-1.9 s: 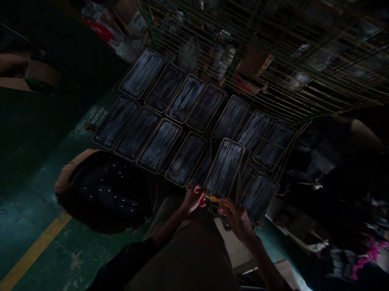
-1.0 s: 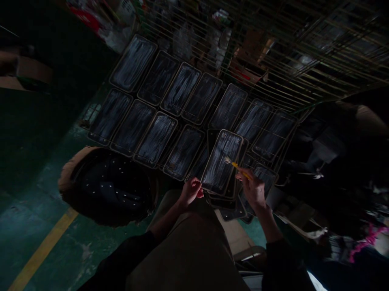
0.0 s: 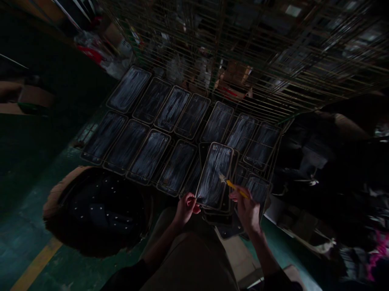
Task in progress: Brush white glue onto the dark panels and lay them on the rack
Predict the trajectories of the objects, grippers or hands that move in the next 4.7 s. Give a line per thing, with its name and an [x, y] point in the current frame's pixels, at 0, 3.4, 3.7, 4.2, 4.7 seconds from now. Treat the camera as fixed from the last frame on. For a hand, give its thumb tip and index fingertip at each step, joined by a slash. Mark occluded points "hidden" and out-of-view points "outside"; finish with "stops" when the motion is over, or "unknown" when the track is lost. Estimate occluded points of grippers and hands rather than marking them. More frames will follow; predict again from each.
yellow-handled brush: [233, 186] [229, 174] [235, 166] [233, 172] [231, 170]
dark rounded rectangular panel: [215, 175] [150, 98] stops
left hand: [198, 197]/[195, 199] [138, 124]/[136, 123] [196, 197]/[193, 199] [209, 201]/[204, 211] [208, 202]/[205, 208]
right hand: [237, 194]/[233, 189] [232, 186]/[231, 180] [236, 174]/[233, 168] [235, 178]/[232, 173] [233, 177]/[229, 172]

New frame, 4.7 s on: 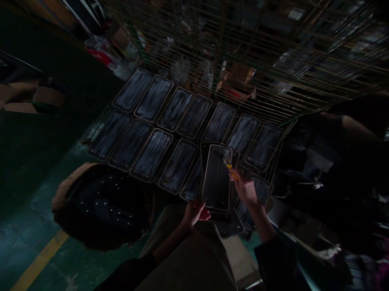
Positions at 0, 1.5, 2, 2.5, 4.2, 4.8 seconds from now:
yellow-handled brush: [231, 169] outside outside outside outside [239, 166]
left hand: [208, 200]/[204, 206] [199, 208]/[202, 210] [198, 206]/[201, 210] [200, 210]/[204, 215] [211, 210]/[203, 210] [206, 202]/[200, 206]
right hand: [232, 176]/[229, 171] outside unknown

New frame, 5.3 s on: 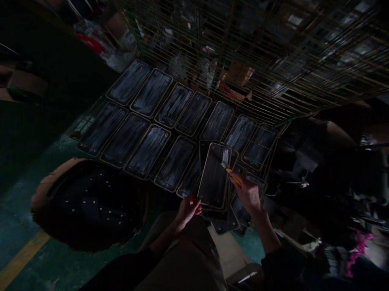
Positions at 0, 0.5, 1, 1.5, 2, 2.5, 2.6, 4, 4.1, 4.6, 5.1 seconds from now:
yellow-handled brush: [232, 175] [230, 180] [224, 168] [221, 195] [220, 156] [218, 157] [217, 165] [234, 188] [233, 199] [235, 178] [227, 156]
right hand: [233, 180]/[230, 174] [234, 188]/[230, 182] [226, 173]/[223, 169] [224, 203]/[220, 197] [220, 161]/[219, 158] [220, 161]/[218, 157] [218, 169]/[215, 165] [237, 191]/[234, 188] [235, 203]/[233, 199] [239, 182]/[235, 178] [229, 159]/[226, 155]

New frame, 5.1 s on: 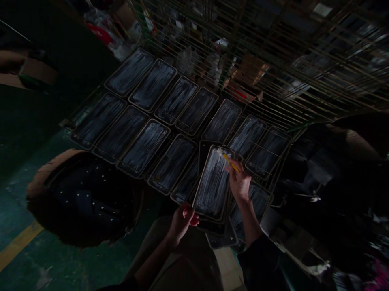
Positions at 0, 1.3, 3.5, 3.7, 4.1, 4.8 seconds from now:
yellow-handled brush: [230, 162] [211, 226] [243, 193] [245, 187] [243, 184] [243, 175]
dark rounded rectangular panel: [213, 181] [214, 178] [173, 96] stops
dark rounded rectangular panel: hidden hidden [214, 166] [214, 166] [217, 175] [216, 186]
left hand: [196, 208]/[193, 211] [197, 211]/[195, 213] [157, 124]/[158, 122] [182, 177]/[179, 179] [193, 194]/[187, 198] [194, 205]/[187, 205]
right hand: [232, 166]/[229, 161] [217, 233]/[212, 225] [244, 206]/[246, 198] [245, 197]/[245, 190] [245, 195]/[243, 187] [242, 181]/[239, 175]

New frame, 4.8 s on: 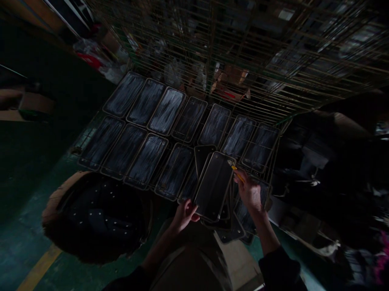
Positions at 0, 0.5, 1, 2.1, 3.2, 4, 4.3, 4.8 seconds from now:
yellow-handled brush: [237, 172] [239, 175] [221, 219] [212, 223] [216, 184] [204, 219] [212, 223] [216, 220]
right hand: [237, 177]/[234, 172] [241, 182]/[237, 176] [225, 227]/[219, 219] [214, 229]/[208, 222] [220, 187]/[216, 182] [205, 228]/[200, 220] [217, 230]/[213, 223] [222, 225]/[219, 220]

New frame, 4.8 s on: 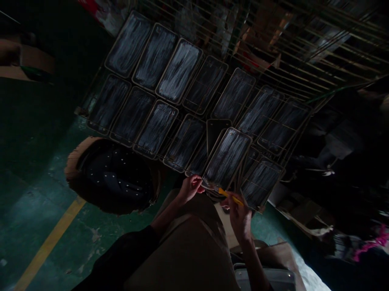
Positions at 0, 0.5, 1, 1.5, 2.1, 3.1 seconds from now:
yellow-handled brush: [226, 194] [223, 179] [227, 190] [254, 156] [258, 149] [234, 162]
right hand: [232, 199]/[229, 194] [225, 185]/[223, 181] [232, 195]/[229, 191] [255, 161]/[252, 158] [258, 154]/[257, 150] [236, 169]/[234, 164]

